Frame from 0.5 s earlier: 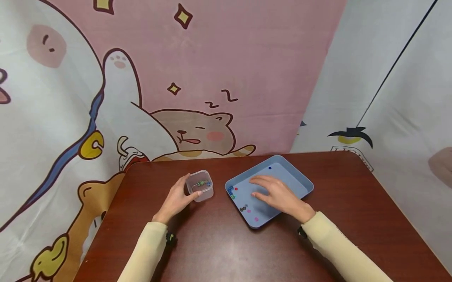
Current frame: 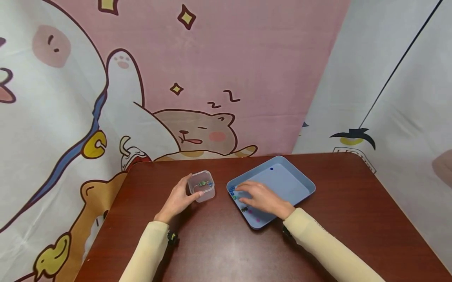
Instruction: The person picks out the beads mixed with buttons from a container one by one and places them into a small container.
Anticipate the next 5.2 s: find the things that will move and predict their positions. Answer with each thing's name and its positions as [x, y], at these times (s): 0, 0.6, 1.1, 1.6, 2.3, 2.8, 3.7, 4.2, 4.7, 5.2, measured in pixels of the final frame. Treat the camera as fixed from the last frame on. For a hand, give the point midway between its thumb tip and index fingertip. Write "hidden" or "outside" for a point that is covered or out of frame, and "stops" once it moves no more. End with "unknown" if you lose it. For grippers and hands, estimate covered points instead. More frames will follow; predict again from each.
green bead: [234, 197] [234, 197] [234, 197] [236, 194] [239, 189] [230, 187] [208, 178] [204, 181] stops
right hand: [242, 196] [240, 197] [239, 199] [240, 199] [244, 192] [235, 188] [211, 179] [207, 182] [208, 181] [221, 173]

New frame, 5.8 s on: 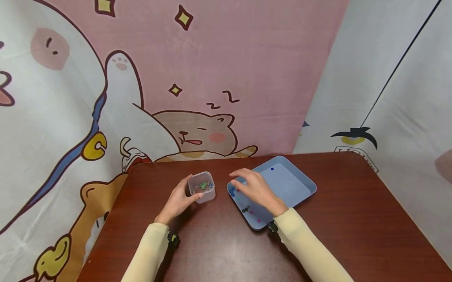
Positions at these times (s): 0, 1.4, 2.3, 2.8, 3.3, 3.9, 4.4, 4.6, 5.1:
blue bead: [232, 194] [232, 194] [232, 194] [235, 195] [234, 191] [228, 181] [217, 173] [212, 173] [206, 177]
right hand: [235, 179] [238, 196] [239, 199] [239, 199] [238, 193] [231, 182] [220, 175] [216, 174] [209, 179]

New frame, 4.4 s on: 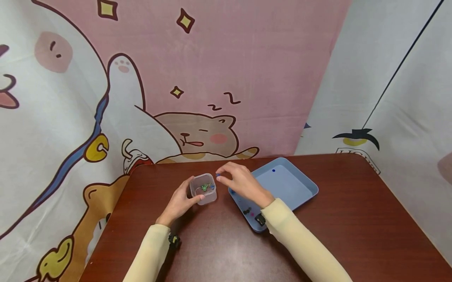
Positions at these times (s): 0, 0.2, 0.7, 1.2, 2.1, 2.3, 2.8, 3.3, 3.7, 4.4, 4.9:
blue bead: [218, 175] [213, 174] [208, 178] [208, 184] hidden hidden hidden hidden hidden hidden hidden
right hand: [222, 177] [217, 176] [211, 181] [212, 186] [217, 177] [222, 174] [234, 177] [239, 182] [240, 185] [241, 188] [241, 191]

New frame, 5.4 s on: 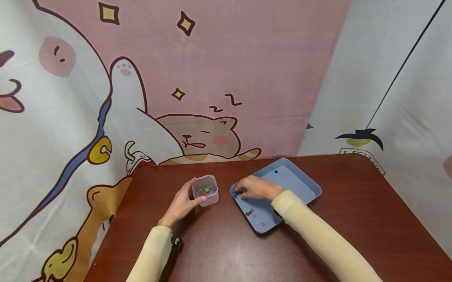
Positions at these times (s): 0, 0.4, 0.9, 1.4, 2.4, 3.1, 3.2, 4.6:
blue bead: [237, 192] [238, 192] [238, 191] [236, 185] [216, 177] [212, 180] [212, 182] hidden
right hand: [242, 195] [242, 197] [242, 194] [240, 187] [220, 178] [214, 183] [215, 184] [230, 178]

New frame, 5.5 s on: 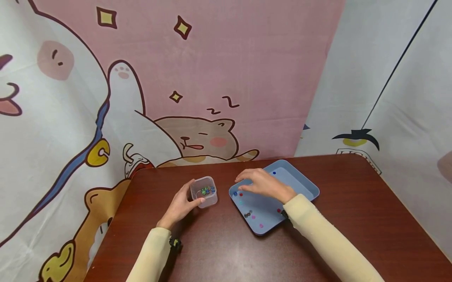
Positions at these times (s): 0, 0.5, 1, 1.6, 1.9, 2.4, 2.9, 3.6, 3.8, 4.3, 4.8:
blue bead: [235, 193] [235, 193] [235, 193] [235, 193] [235, 193] [235, 196] [236, 196] [235, 190] [234, 188] [230, 183] [222, 178]
right hand: [242, 186] [241, 189] [239, 193] [239, 196] [239, 197] [239, 199] [240, 200] [238, 192] [238, 189] [234, 185] [226, 180]

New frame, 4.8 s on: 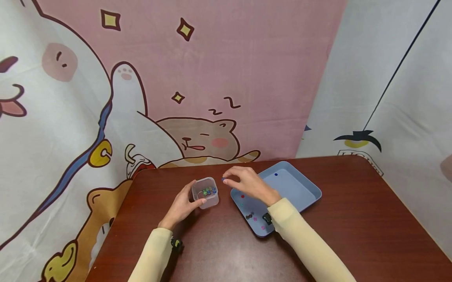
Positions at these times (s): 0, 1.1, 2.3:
blue bead: [224, 179] [211, 183] hidden
right hand: [228, 181] [214, 185] [222, 178]

